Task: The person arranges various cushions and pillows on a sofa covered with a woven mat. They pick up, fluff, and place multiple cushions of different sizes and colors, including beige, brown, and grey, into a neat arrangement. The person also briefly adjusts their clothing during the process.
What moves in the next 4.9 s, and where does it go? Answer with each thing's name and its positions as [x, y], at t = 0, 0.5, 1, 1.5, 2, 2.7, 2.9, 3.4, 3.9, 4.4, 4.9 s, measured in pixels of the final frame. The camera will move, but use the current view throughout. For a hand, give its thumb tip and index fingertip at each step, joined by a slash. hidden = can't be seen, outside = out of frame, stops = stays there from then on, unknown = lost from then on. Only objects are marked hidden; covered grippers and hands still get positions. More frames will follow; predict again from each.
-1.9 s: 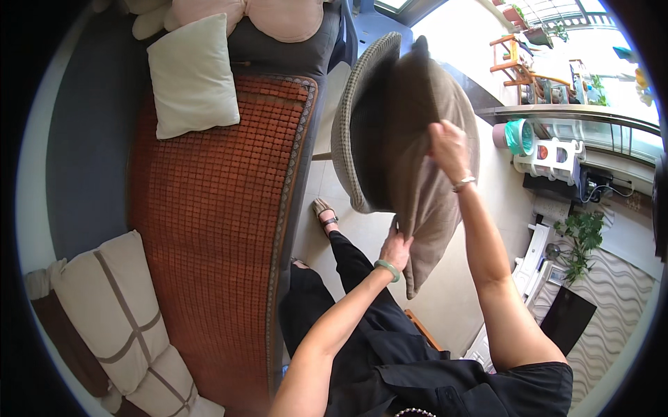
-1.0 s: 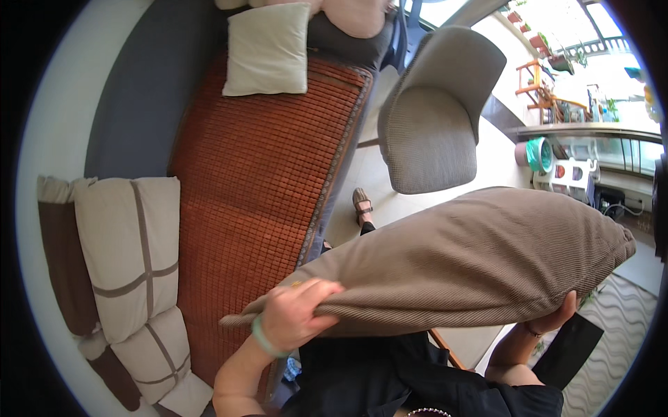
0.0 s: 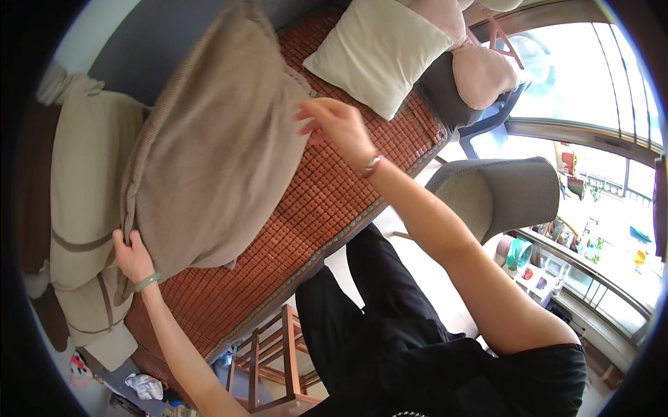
large brown cushion: [214, 151] [219, 127] [219, 127] [219, 127] [219, 127] [219, 127] [219, 127] [211, 157] [273, 198] [284, 196] [272, 158]
cream pillow with green cartoon print: [376, 52] [389, 49] [524, 70] [488, 69] [564, 110] [490, 57] [491, 47] stops
left hand: [131, 228]/[127, 233] [245, 163]/[240, 154] [402, 122]/[403, 122] [359, 169]/[361, 169] [365, 170]/[368, 170] [342, 187]/[345, 186] [282, 202]/[283, 201] [196, 259]/[201, 264] [229, 307]/[246, 294] [294, 307]/[299, 305] [288, 273]/[264, 257]
right hand: [320, 101]/[312, 104] [401, 77]/[405, 80] [570, 110]/[558, 102] [515, 94]/[513, 92] [597, 99]/[594, 97] [474, 49]/[482, 35] [454, 40]/[458, 28] [255, 63]/[277, 51] [386, 93]/[385, 107] [366, 194]/[362, 201] [359, 183]/[356, 172]

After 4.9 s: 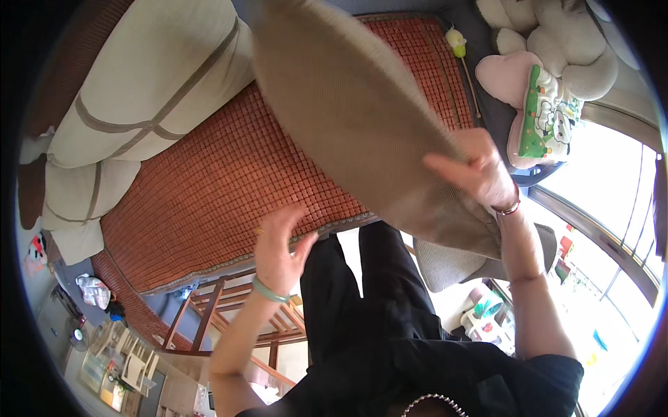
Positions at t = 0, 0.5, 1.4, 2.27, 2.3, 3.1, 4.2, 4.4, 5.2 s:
large brown cushion: [371, 130] [350, 139] [338, 104] [365, 6] outside outside [363, 1] [371, 8] [183, 79]
left hand: [317, 237]/[306, 214] [245, 122]/[241, 86] [313, 104]/[303, 80] [225, 63]/[208, 60] [221, 46]/[204, 43] [238, 3]/[212, 9] outside outside [363, 159]/[347, 136]
right hand: [432, 185]/[433, 175] [371, 88]/[371, 66] [322, 85]/[323, 58] [502, 13]/[491, 13] [506, 5]/[494, 3] outside outside outside [449, 85]/[457, 71]

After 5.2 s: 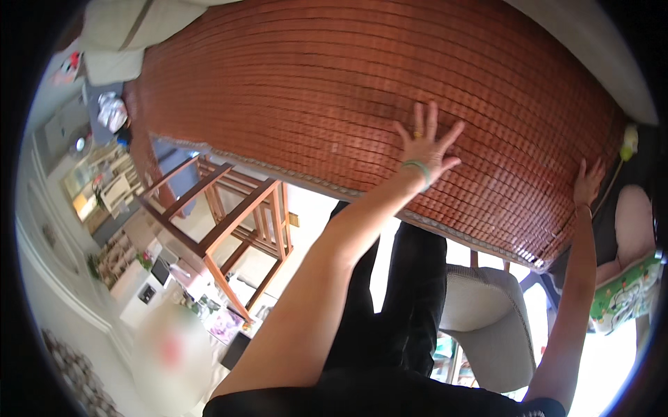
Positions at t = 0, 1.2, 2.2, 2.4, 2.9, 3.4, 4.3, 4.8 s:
blue checked cloth bag: hidden [193, 150] [193, 150] [193, 150] [193, 150] [202, 148] [127, 169] [118, 170]
left hand: [461, 162]/[463, 124] [236, 150]/[230, 138] unknown
right hand: [585, 162]/[601, 157] [244, 127]/[239, 103] [151, 154]/[150, 139] [146, 152]/[145, 138] [156, 138]/[153, 132] [162, 134]/[160, 130] [126, 162]/[132, 156] [109, 165]/[113, 161]

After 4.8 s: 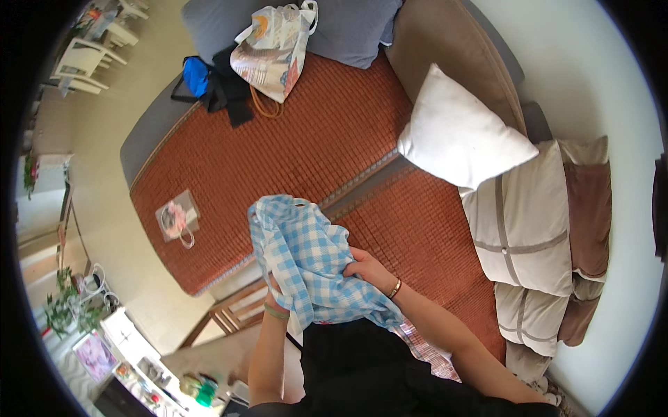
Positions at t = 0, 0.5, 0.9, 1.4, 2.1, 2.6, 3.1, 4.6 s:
blue checked cloth bag: [311, 266] [197, 187] [203, 169] stops
plain white pillow: [459, 136] [459, 136] [459, 136] [441, 191] [385, 165] stops
white printed tote bag: [271, 52] [271, 52] [271, 52] [271, 52] [271, 52] [271, 52] [184, 93] [233, 101]
grey pillow: [350, 26] [350, 26] [350, 26] [350, 26] [350, 26] [333, 25] [305, 114] [346, 119]
grey pillow: hidden [383, 39] [383, 39] [383, 39] [383, 39] [382, 72] [381, 116] [392, 164]
large brown cushion with seam: [454, 57] [454, 57] [454, 57] [454, 57] [454, 57] [454, 57] [454, 57] [369, 133]
left hand: [272, 266]/[285, 253] [189, 195]/[171, 185] [282, 139]/[274, 130] [403, 126]/[397, 117] [326, 77]/[319, 77] [277, 44]/[280, 23] [147, 87]/[156, 73] [271, 79]/[268, 92]
right hand: [343, 270]/[327, 248] [307, 146]/[305, 145] [412, 90]/[425, 70] [418, 168]/[435, 165] [371, 48]/[394, 48] [345, 43]/[346, 49] [284, 190]/[279, 174] [424, 236]/[444, 235]

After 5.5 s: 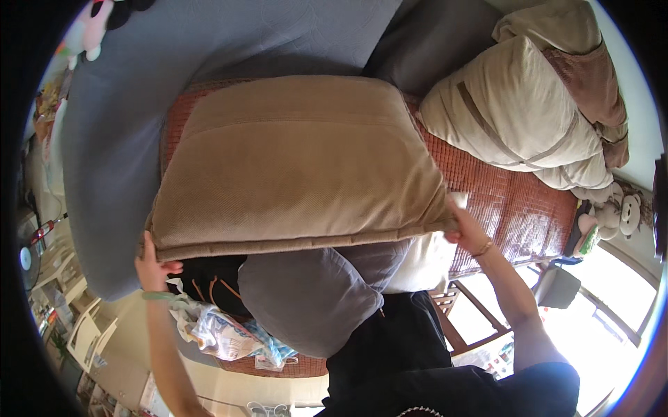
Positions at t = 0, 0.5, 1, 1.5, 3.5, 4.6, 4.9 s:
grey pillow: [305, 297] [305, 297] [305, 297] [305, 297] [305, 297] [242, 245] [218, 211]
large brown cushion with seam: [303, 167] [290, 190] [278, 51] [326, 55] [335, 35] stops
left hand: [141, 232]/[152, 233] [109, 255]/[118, 248] [68, 59]/[77, 57] [214, 46]/[182, 14] [281, 89]/[262, 59] [226, 214]/[201, 172] [176, 218]/[164, 208]
right hand: [458, 196]/[446, 211] [430, 219]/[430, 242] [477, 38]/[446, 40] [466, 5]/[448, 5] [449, 31]/outside [212, 239]/[209, 198] [300, 194]/[303, 138]

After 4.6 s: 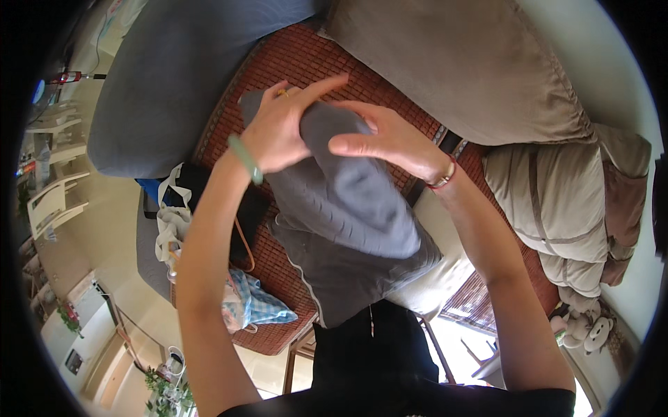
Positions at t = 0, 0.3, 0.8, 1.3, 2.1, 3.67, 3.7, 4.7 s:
grey pillow: [339, 182] [287, 146] [231, 124] [232, 49] hidden [234, 46] [234, 46] hidden
grey pillow: [350, 273] [350, 273] [350, 273] [350, 273] [350, 273] [218, 92] [206, 88] [246, 67]
left hand: [322, 147]/[330, 92] [235, 128]/[224, 113] [159, 161]/[149, 153] [167, 57]/[164, 59] [251, 146]/[245, 135] [230, 168]/[226, 164] [223, 167]/[219, 162] [184, 39]/[180, 55]
right hand: [337, 155]/[325, 120] [379, 170]/[399, 125] [297, 80]/[305, 76] outside [358, 109]/[358, 107] [366, 77]/[372, 72] [359, 64]/[366, 59] outside

